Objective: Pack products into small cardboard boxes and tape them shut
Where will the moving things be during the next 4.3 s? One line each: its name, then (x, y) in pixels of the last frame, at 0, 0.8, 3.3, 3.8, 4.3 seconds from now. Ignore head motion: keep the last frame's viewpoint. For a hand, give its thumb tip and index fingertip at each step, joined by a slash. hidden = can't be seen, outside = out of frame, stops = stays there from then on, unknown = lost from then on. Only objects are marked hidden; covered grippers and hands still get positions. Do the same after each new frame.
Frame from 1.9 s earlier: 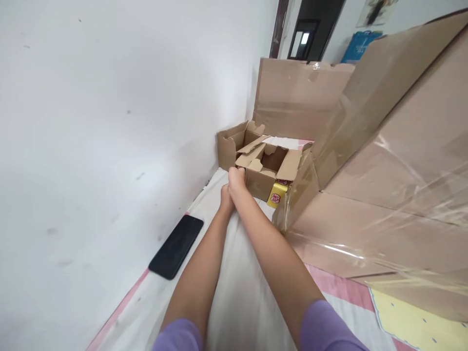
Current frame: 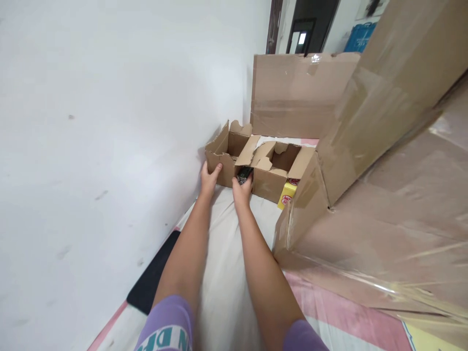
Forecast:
long cardboard box with torn flaps: (227, 156) (237, 156) hidden hidden hidden
left hand: (220, 163)/(216, 158) (212, 151)/(218, 157) unknown

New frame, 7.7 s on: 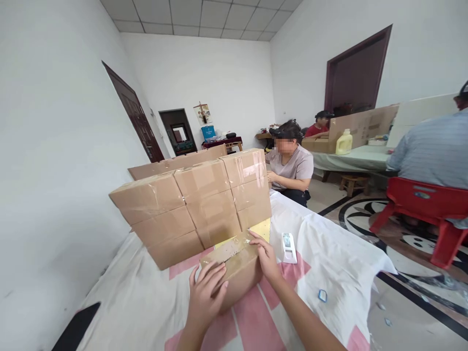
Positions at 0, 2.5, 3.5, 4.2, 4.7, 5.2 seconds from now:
left hand: (222, 281)/(227, 270) (264, 302)/(269, 286) (294, 265)/(285, 247) (287, 250)/(286, 251) (287, 249)/(283, 249) (290, 246)/(283, 246)
right hand: (257, 244)/(248, 245) (306, 269)/(290, 262) (295, 232)/(288, 234) stops

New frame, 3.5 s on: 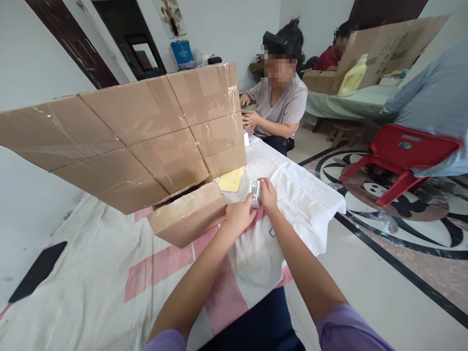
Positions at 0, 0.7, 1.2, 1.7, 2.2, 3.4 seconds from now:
left hand: (255, 211)/(251, 195) (252, 197)/(252, 198) (252, 197)/(248, 197) (256, 194)/(248, 194) (254, 199)/(245, 201) (252, 204)/(244, 209)

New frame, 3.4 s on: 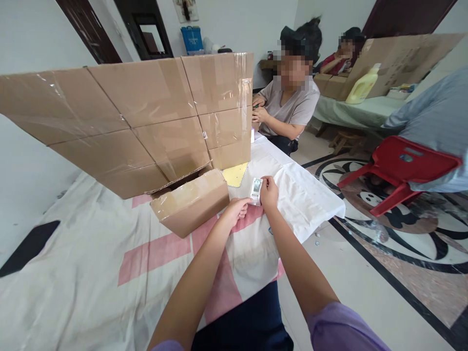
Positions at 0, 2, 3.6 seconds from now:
left hand: (254, 200)/(246, 204) (248, 207)/(251, 207) (22, 230)/(33, 229)

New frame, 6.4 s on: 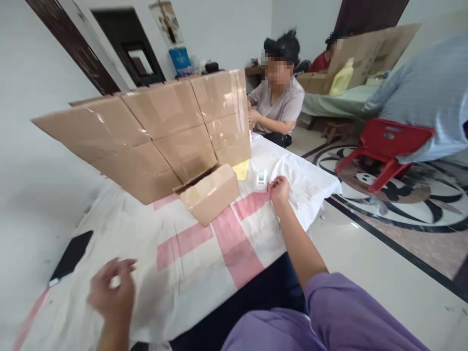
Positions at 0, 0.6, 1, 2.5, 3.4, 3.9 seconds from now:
small blue-edged sticker: hidden (270, 215) (272, 216) (246, 199) (214, 179) (210, 179)
left hand: (149, 263)/(149, 261) (280, 221)/(272, 211) (281, 220)/(273, 210) (246, 201)/(251, 201) (199, 192)/(203, 179) (212, 193)/(208, 181)
right hand: (280, 179)/(280, 182) (281, 179)/(281, 182) (282, 179)/(282, 182) (247, 197)/(244, 198) (213, 178)/(216, 181) (210, 176)/(211, 178)

